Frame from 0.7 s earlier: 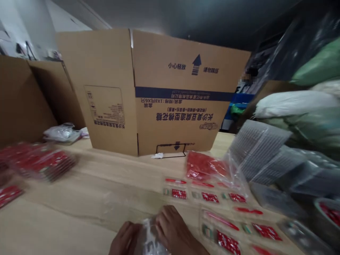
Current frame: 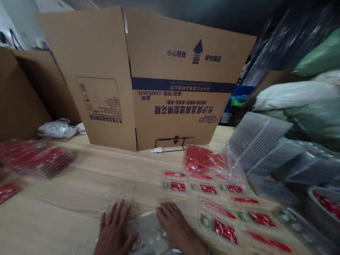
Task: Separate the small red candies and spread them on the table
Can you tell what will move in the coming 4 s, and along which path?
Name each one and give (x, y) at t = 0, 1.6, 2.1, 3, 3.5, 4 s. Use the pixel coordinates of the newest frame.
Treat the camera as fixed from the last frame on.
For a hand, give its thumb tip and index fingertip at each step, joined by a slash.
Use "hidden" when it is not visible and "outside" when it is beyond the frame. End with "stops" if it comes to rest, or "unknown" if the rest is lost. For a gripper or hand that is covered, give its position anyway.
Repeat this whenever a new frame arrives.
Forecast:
clear plastic blister tray: (146, 228) (159, 217) (151, 204) (161, 222) (159, 225) (162, 226)
right hand: (160, 220)/(156, 211) (164, 228)/(167, 224) (167, 233)/(168, 231) (170, 217)/(168, 204) (170, 218)/(167, 216) (169, 219)/(166, 210)

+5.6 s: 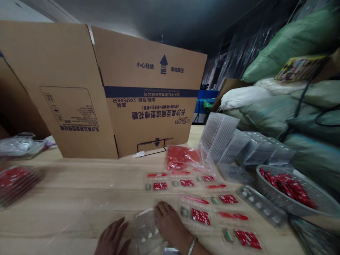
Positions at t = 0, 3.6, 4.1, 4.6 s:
clear plastic blister tray: (148, 229) (135, 235) (142, 248) outside
right hand: (156, 220)/(154, 211) (131, 243)/(133, 230) (137, 254)/(140, 228) outside/(153, 245)

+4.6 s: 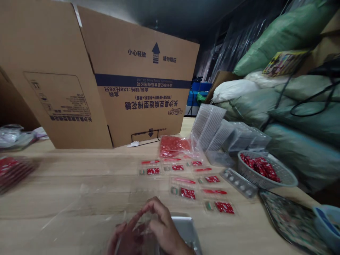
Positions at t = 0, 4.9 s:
clear plastic blister tray: (139, 232) (150, 182)
left hand: (133, 225)/(143, 216) (141, 203)/(144, 185)
right hand: (153, 225)/(145, 213) (195, 167)/(196, 170)

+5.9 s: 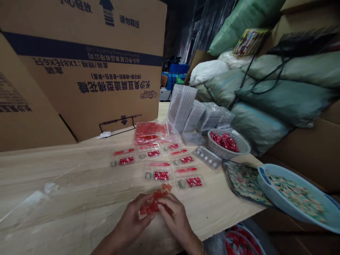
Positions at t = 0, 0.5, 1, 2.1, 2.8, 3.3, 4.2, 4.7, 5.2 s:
clear plastic blister tray: (115, 206) (112, 230) stops
small red candy: hidden hidden hidden hidden (148, 198) (129, 209) (129, 217) (129, 222) (129, 222)
small red candy: hidden hidden hidden hidden hidden hidden (124, 232) outside (121, 249)
left hand: (153, 212)/(156, 197) (141, 253)/outside outside (137, 221)/(141, 219) (138, 219)/(144, 208) (129, 207)/(133, 205) (126, 233)/(123, 224) outside (123, 248)/(120, 251)
right hand: (159, 205)/(154, 206) (139, 246)/(140, 248) outside (151, 204)/(147, 208) (152, 198)/(147, 199) (134, 208)/(133, 206) (127, 234)/(131, 229) outside outside/(122, 252)

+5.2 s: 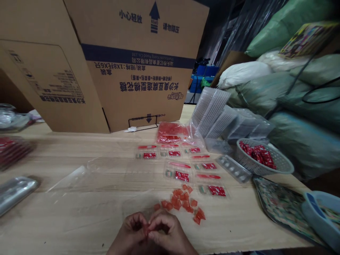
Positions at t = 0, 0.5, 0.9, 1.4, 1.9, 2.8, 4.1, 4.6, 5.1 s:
small red candy: (147, 229) (149, 219) (151, 212) stops
small red candy: hidden hidden hidden (159, 216) (147, 233) (145, 216) (145, 216) hidden hidden
left hand: (149, 228)/(143, 231) (148, 215)/(152, 213) (149, 214)/(152, 212) (163, 217)/(166, 218) (146, 239)/(146, 234) (143, 216)/(144, 211) unknown
right hand: (147, 236)/(147, 232) (151, 215)/(148, 219) (189, 188)/(183, 188) (162, 220)/(162, 220) (144, 239)/(149, 235) (188, 193)/(183, 195) (197, 202)/(193, 202) (122, 231)/(122, 231) (200, 215)/(196, 220)

